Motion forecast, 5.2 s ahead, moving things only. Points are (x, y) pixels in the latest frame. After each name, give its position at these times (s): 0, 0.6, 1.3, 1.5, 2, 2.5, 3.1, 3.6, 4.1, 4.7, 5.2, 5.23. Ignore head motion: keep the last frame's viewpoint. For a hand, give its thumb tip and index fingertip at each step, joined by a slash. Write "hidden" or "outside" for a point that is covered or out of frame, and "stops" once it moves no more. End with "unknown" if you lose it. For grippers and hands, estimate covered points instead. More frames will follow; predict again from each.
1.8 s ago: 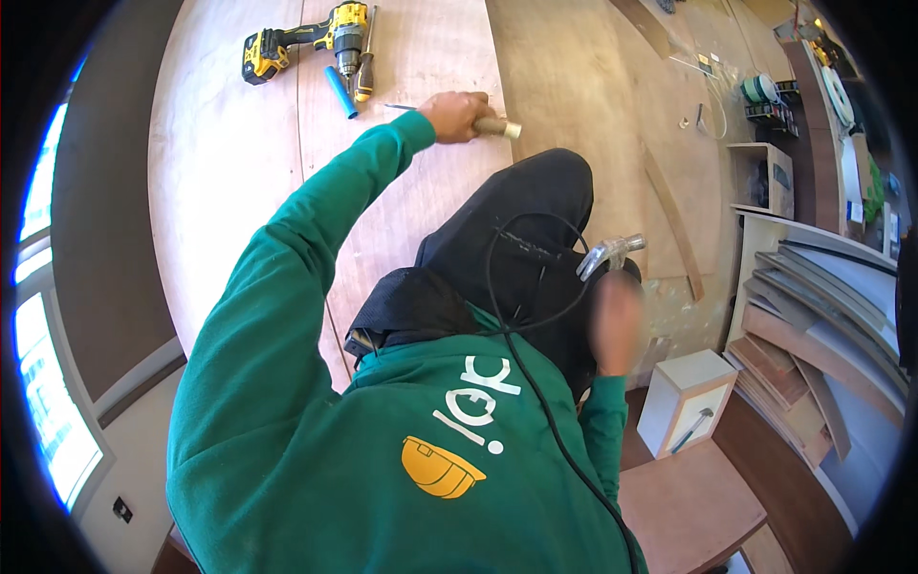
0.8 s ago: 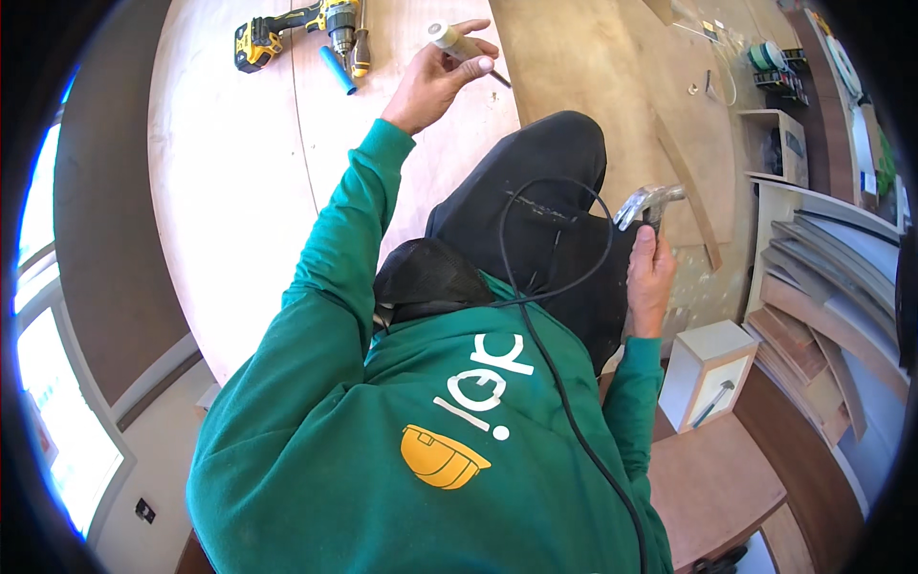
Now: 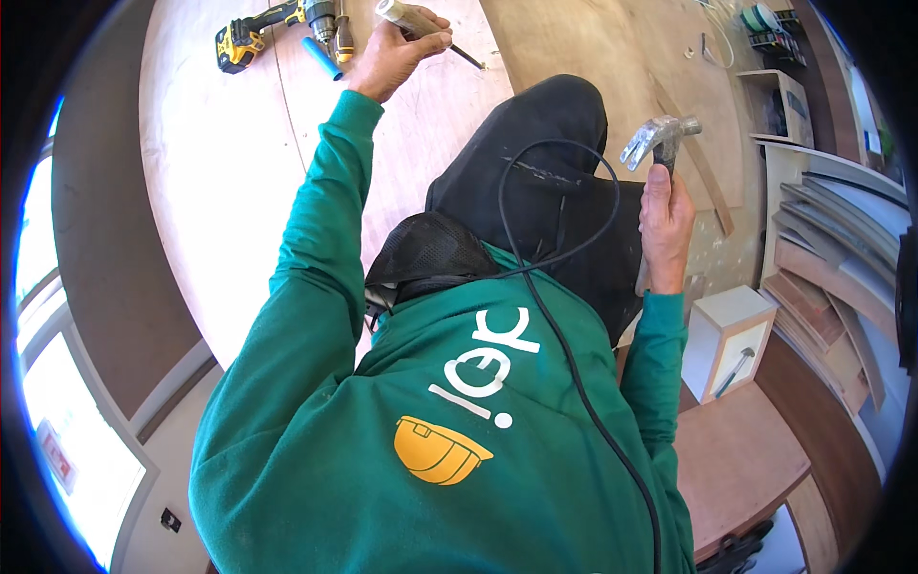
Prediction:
wooden-handled chisel: (425, 29) (441, 53) (445, 55) (451, 50) (454, 46) (457, 42) (420, 80) (443, 43) (474, 33) (497, 30) (493, 33) (491, 34)
claw hammer with wooden handle: (660, 189) (666, 160) (651, 134) (594, 49) (487, 60) (511, 26) (623, 87) (631, 126) (636, 121) (592, 70) (544, 25) (546, 25)
left hand: (450, 30)/(446, 26) (454, 67)/(458, 54) (453, 70)/(461, 60) (460, 67)/(470, 56) (487, 60)/(481, 57) (481, 60)/(485, 50) (427, 77)/(411, 69) (465, 45)/(454, 35) (496, 41)/(490, 36) (518, 32)/(518, 26) (519, 40)/(521, 21) (512, 47)/(510, 32)
right hand: (660, 165)/(648, 189) (655, 136)/(650, 158) (636, 116)/(644, 145) (580, 63)/(598, 66) (488, 65)/(508, 51) (494, 44)/(512, 35) (611, 78)/(614, 100) (628, 106)/(627, 141) (632, 98)/(628, 137) outside/(571, 1) (533, 22)/(560, 40) (536, 22)/(563, 45)

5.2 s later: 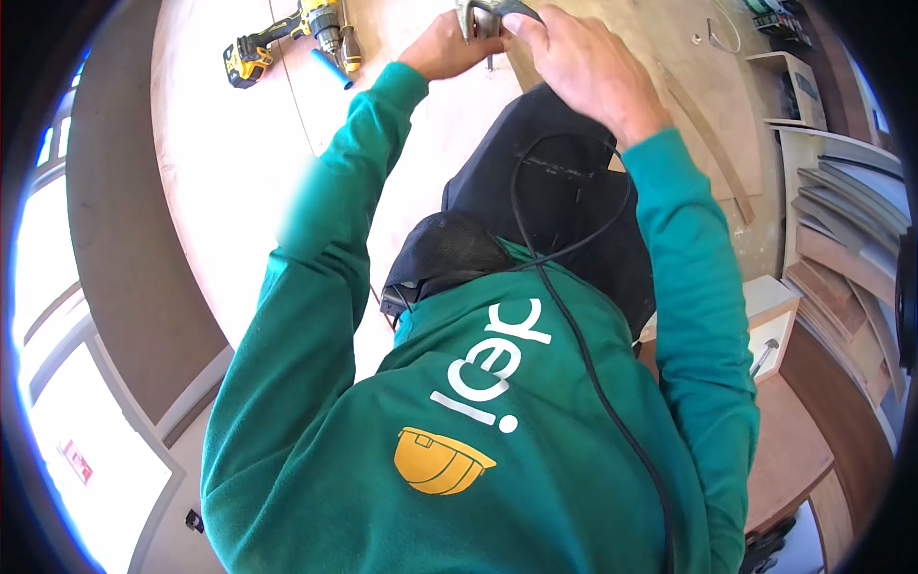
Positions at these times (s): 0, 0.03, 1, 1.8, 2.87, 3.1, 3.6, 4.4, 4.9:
wooden-handled chisel: (488, 34) (486, 36) (326, 183) (331, 157) (331, 157) (331, 157) (331, 157) (331, 157) (342, 180)
claw hammer with wooden handle: (534, 23) (536, 22) (448, 116) (426, 119) stops
left hand: (514, 40)/(514, 20) (508, 47)/(505, 32) (342, 184)/(322, 177) (419, 41)/(413, 29) (422, 40)/(410, 27) (417, 40)/(406, 24) (419, 38)/(409, 22) (327, 131)/(313, 121) (335, 155)/(311, 147)
right hand: (521, 21)/(552, 36) (524, 21)/(556, 40) (411, 126)/(417, 119) (497, 56)/(515, 47) (514, 67)/(503, 72) (520, 82)/(503, 81) (526, 73)/(513, 76) (521, 69)/(503, 70) (509, 70)/(501, 77)

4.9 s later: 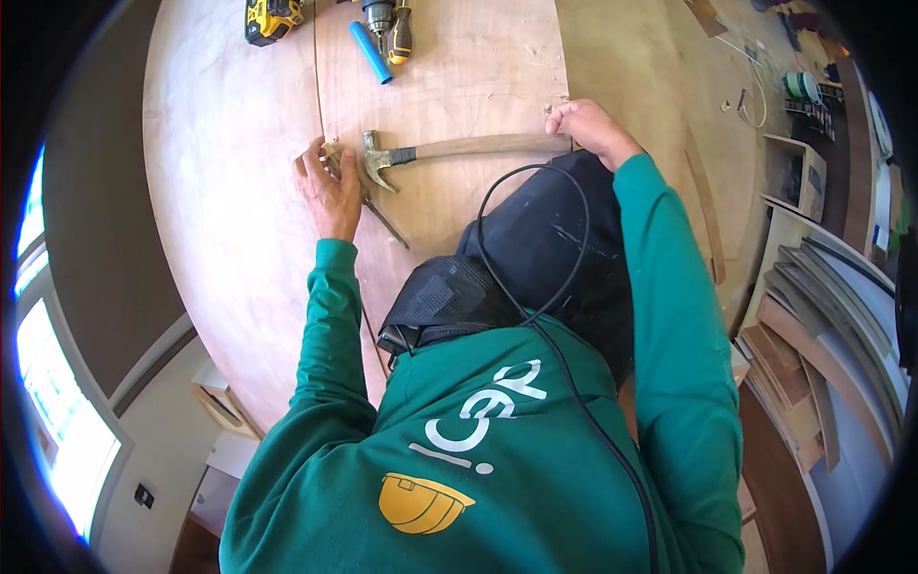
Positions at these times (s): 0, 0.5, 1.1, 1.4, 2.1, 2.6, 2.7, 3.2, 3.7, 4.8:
wooden-handled chisel: (356, 189) (342, 196) (314, 179) (326, 161) (321, 173) (318, 182) (318, 182) (318, 158) (628, 175) (605, 166)
black and yellow screwdriver: (402, 17) (402, 17) (402, 17) (402, 17) outside (546, 84) (545, 87) (417, 55) (391, 55) (254, 85)
left hand: (350, 154)/(324, 138) (346, 158)/(310, 144) (330, 166)/(309, 154) (337, 159)/(322, 137) (420, 35)/(400, 17) (530, 125)/(521, 90) (449, 129)/(436, 96) (331, 169)/(321, 137) (496, 70)/(484, 23) (302, 71)/(271, 51)
right hand: (562, 115)/(550, 116) (566, 114)/(554, 111) (571, 105)/(576, 101) (580, 95)/(576, 85) (601, 117)/(597, 109) (551, 94)/(541, 96) (548, 101)/(544, 94) (461, 101)/(480, 75) (615, 175)/(616, 149) (601, 172)/(602, 143)

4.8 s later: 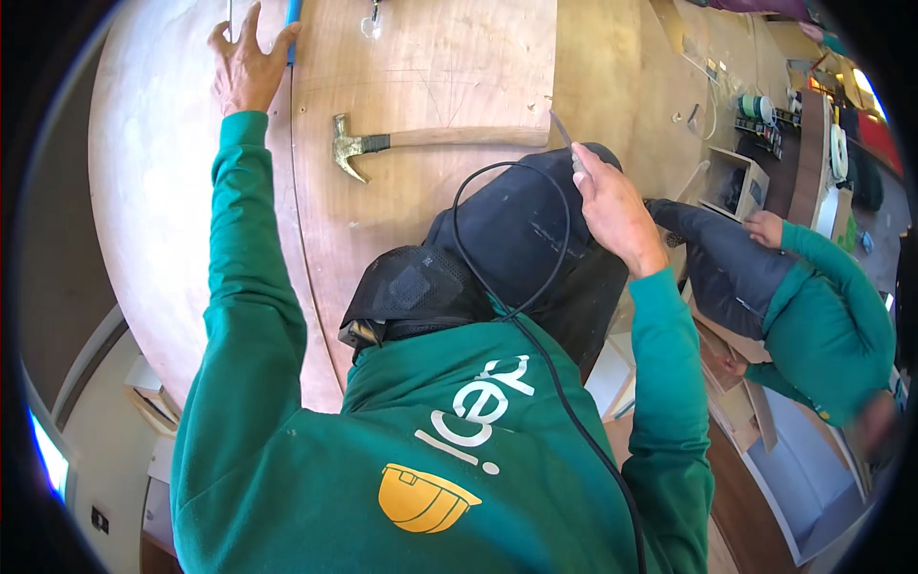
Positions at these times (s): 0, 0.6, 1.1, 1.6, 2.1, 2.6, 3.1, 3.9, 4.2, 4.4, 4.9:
wooden-handled chisel: (582, 169) (568, 166) (561, 160) (553, 157) (556, 154) (553, 171) (586, 160) (587, 163) (586, 150) (597, 148) (595, 166)
black and yellow screwdriver: (229, 34) (269, 57) stops
left hand: (282, 27)/outside (314, 31)/(296, 13) (315, 32)/(298, 15) (316, 36)/(299, 18) (319, 28)/(302, 9) (309, 26)/(292, 9) stops
right hand: (580, 175)/(582, 147) (569, 174)/(568, 153) (561, 166)/(564, 146) (551, 174)/(555, 151) (556, 168)/(556, 144) (570, 179)/(554, 158) (585, 176)/(579, 150) (589, 178)/(583, 151) (589, 160)/(577, 135) (604, 151)/(584, 134) (606, 158)/(580, 143)

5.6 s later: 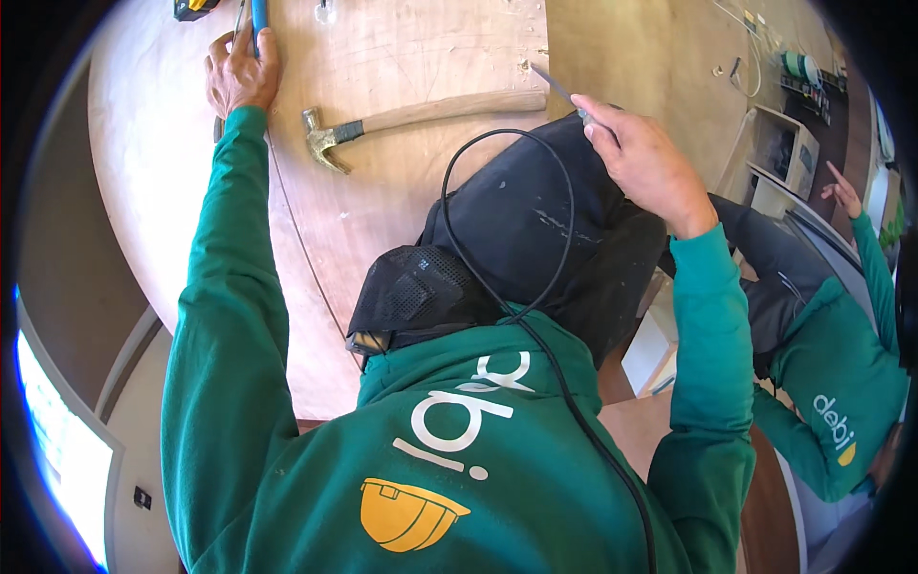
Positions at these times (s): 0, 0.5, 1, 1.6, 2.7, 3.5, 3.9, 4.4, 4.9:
wooden-handled chisel: (591, 121) (596, 122) (576, 131) (592, 103) (590, 120) (596, 78) (593, 123) (588, 121) (602, 91)
right hand: (590, 127)/(576, 100) (596, 119)/(578, 100) (574, 138)/(550, 105) (595, 103)/(579, 84) (595, 116)/(574, 102) (625, 89)/(588, 60) (592, 130)/(581, 102) (589, 125)/(575, 98) (603, 102)/(579, 81)

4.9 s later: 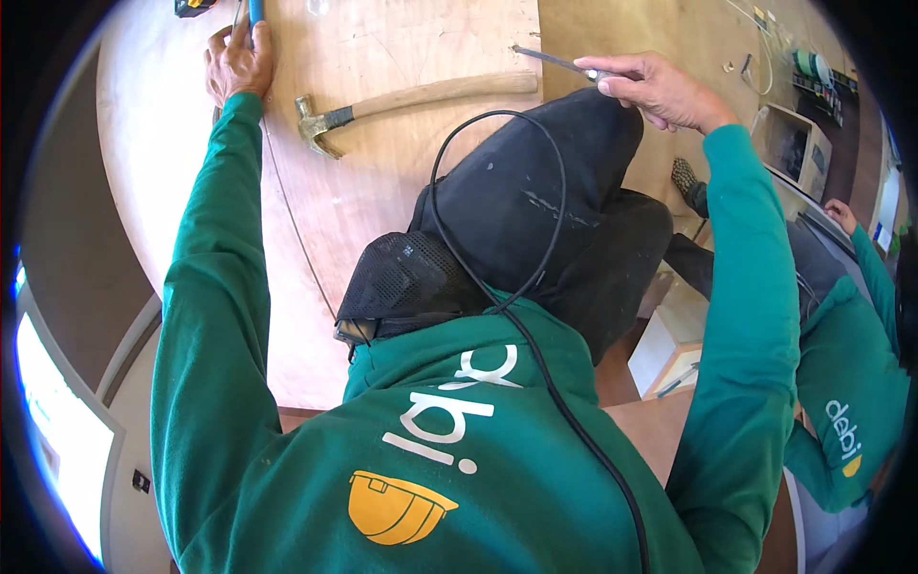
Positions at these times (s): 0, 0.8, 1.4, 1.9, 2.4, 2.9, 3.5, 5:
wooden-handled chisel: (602, 76) (600, 90) (593, 92) (591, 101) (597, 97) (594, 83) (591, 90) (572, 95)
right hand: (603, 87)/(579, 66) (604, 105)/(595, 76) (593, 101)/(586, 72) (586, 106)/(579, 72) (597, 107)/(587, 84) (599, 93)/(584, 64) (594, 99)/(586, 73) (568, 96)/(571, 82)

